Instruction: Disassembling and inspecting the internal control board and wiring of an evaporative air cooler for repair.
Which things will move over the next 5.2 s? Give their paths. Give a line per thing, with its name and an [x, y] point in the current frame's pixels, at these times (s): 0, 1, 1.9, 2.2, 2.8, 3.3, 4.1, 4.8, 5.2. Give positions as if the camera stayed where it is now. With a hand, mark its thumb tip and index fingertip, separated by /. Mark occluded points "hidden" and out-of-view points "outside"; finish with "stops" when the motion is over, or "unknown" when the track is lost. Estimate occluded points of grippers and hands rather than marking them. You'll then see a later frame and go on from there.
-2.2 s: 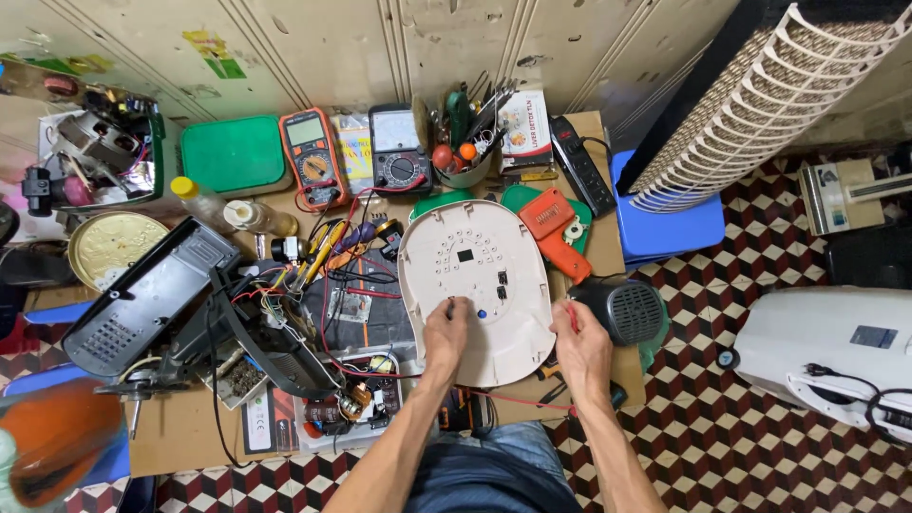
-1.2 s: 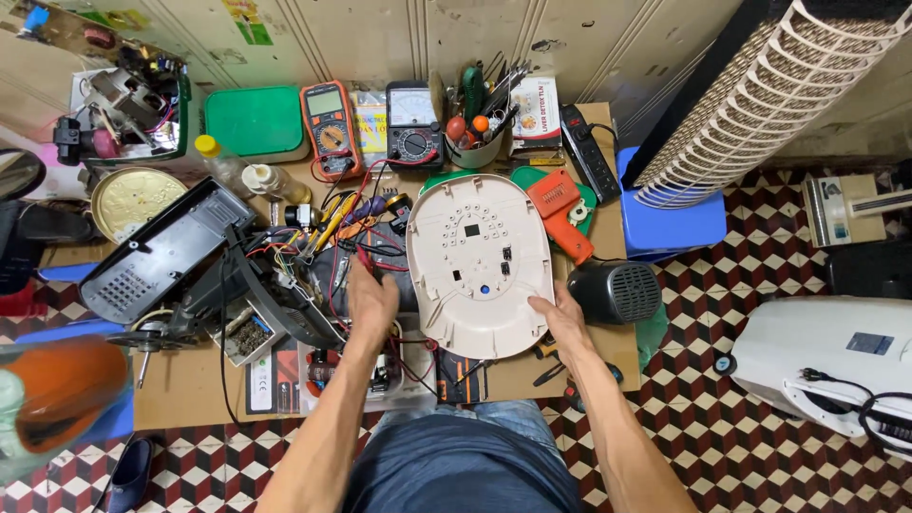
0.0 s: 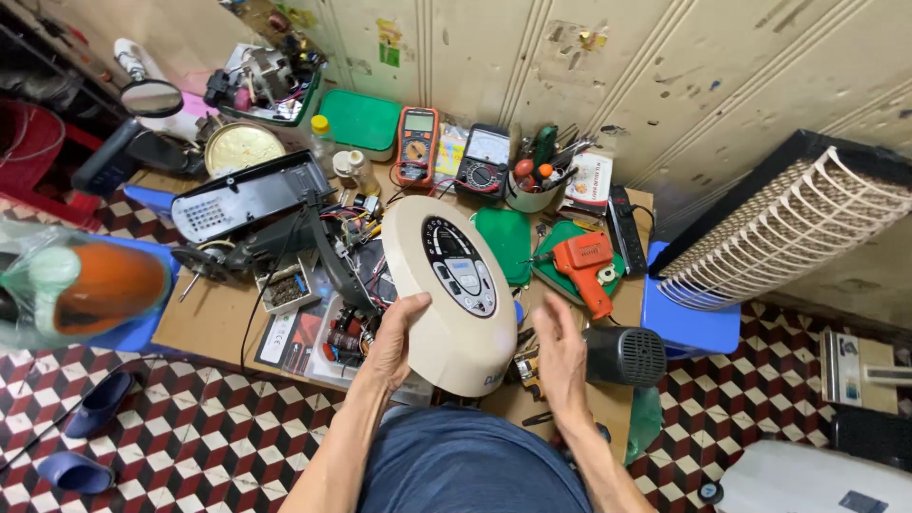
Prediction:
cream oval control panel cover: [450, 292] [445, 280] [483, 288] [486, 297] stops
left hand: [425, 299]/[439, 289] [393, 288]/[409, 289] [424, 276]/[417, 270] [428, 275]/[418, 267] [425, 283]/[419, 276] [484, 318]/[425, 248] [501, 313]/[425, 247] [429, 283]/[394, 260] [427, 285]/[392, 263]
right hand: [538, 314]/[545, 296] [506, 294]/[519, 274] [565, 315]/[535, 294] [563, 323]/[531, 291] [551, 332]/[528, 303] [549, 345]/[527, 296] [547, 340]/[527, 290] stops

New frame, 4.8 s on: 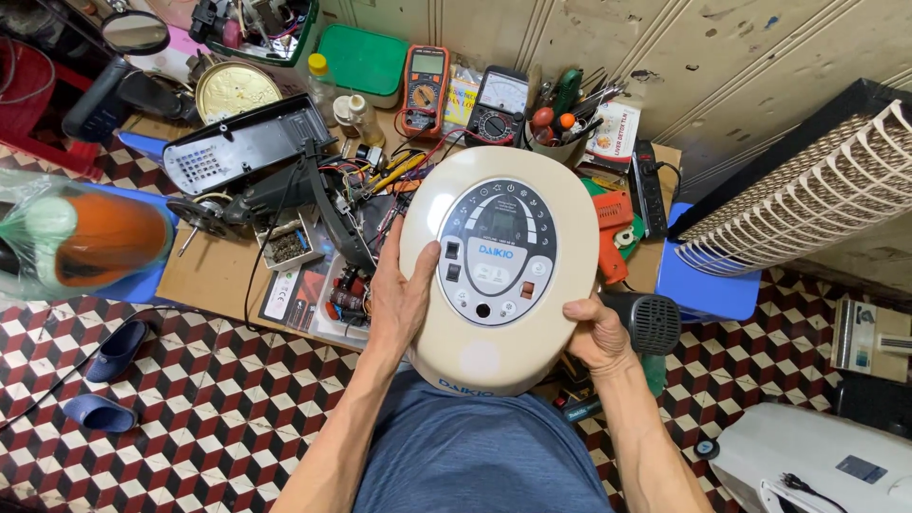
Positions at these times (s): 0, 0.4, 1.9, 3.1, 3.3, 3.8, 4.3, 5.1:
left hand: [435, 247]/[398, 220] [433, 249]/[396, 223] [433, 261]/[387, 215] [443, 245]/[398, 222] [436, 252]/[403, 224] [443, 256]/[403, 223] [454, 261]/[406, 217] [450, 248]/[407, 227]
right hand: [568, 310]/[547, 260] [565, 308]/[544, 262] [568, 283]/[551, 258] [562, 287]/[545, 260] stops

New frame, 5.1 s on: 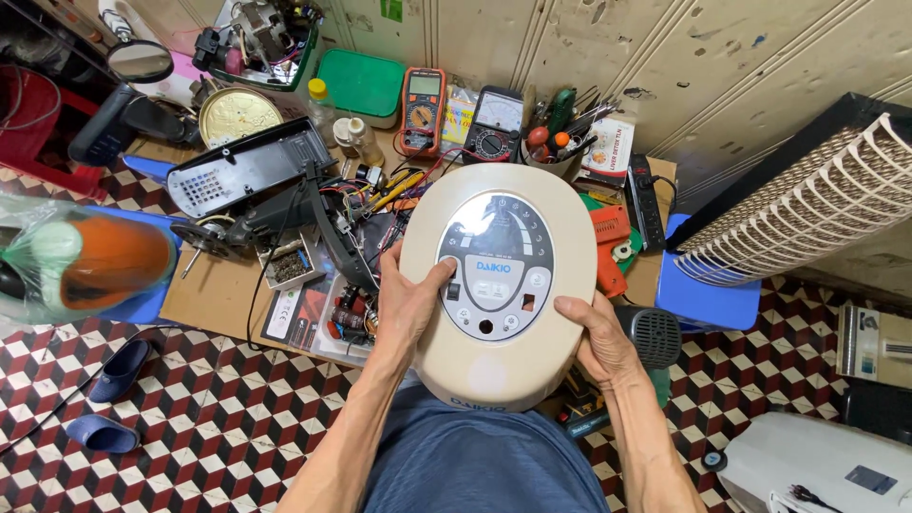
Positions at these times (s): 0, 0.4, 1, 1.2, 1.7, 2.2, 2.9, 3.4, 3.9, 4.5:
cream oval control panel cover: [497, 282] [499, 284] [509, 262] [503, 243] [532, 268] [580, 292] [591, 282] [533, 289] [520, 280] [520, 280]
red multimeter probe: hidden hidden hidden hidden hidden hidden hidden [414, 197] [524, 291] [576, 295]
black multimeter probe: hidden hidden hidden hidden hidden hidden hidden [407, 208] [512, 277] [517, 242]
left hand: [449, 264]/[407, 243] [456, 268]/[416, 237] [528, 246]/[530, 240] [567, 262]/[565, 252] [555, 312]/[563, 290] [460, 263]/[440, 264] [403, 245]/[400, 261] [415, 202]/[404, 206] [530, 286]/[526, 287] [530, 240]/[532, 235]
right hand: [561, 302]/[545, 273] [562, 296]/[547, 276] [558, 274]/[561, 263] [581, 263]/[564, 249] [578, 256]/[582, 251] [643, 272]/[644, 266] [649, 263]/[653, 257] [589, 257]/[594, 260] [567, 278]/[560, 277] [585, 272]/[578, 270]

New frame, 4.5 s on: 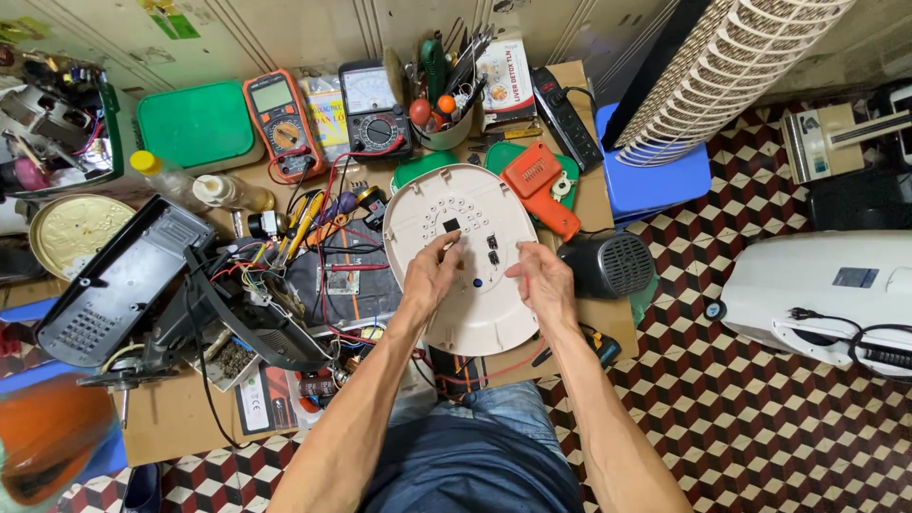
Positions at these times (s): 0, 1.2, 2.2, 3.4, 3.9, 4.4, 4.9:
red multimeter probe: [524, 276] [508, 258] stops
black multimeter probe: [443, 251] [472, 253] [472, 249] stops
left hand: [455, 246]/[455, 234] [482, 249]/[484, 243] stops
right hand: [524, 251]/[516, 246] [503, 254]/[498, 245] stops

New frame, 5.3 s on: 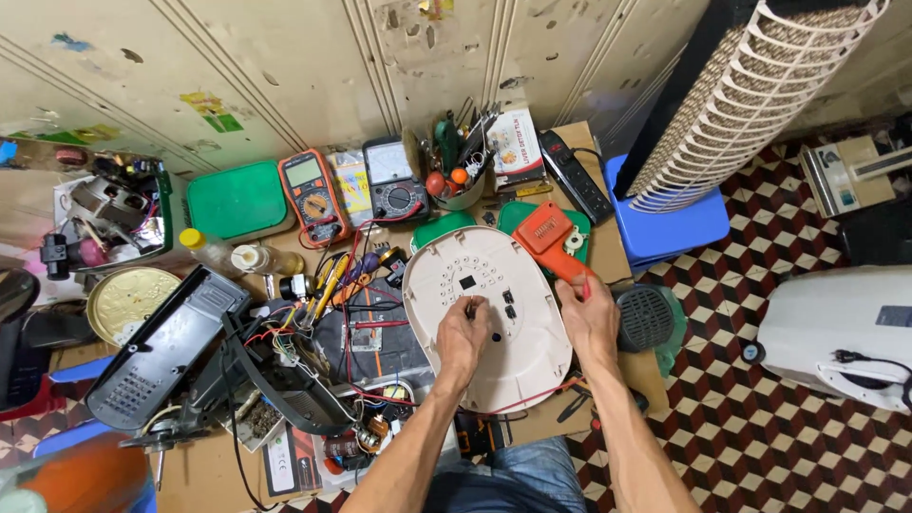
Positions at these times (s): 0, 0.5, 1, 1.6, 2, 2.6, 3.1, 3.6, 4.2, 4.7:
red multimeter probe: [584, 289] [555, 319] [549, 320] [561, 329] [538, 351] [520, 321] [518, 310] stops
black multimeter probe: [470, 309] [485, 315] [486, 314] [492, 313] [475, 313] [480, 313] stops
left hand: [486, 307]/[483, 303] [502, 312]/[496, 306] [504, 312]/[497, 308] [510, 318]/[498, 304] [487, 302]/[490, 305] [493, 306]/[493, 301] stops
right hand: [560, 283]/[574, 282] [542, 279]/[527, 286] [534, 286]/[524, 284] [550, 286]/[543, 285] [535, 313]/[529, 327] [512, 319]/[511, 310] [506, 312]/[508, 304] [507, 312]/[509, 305] stops

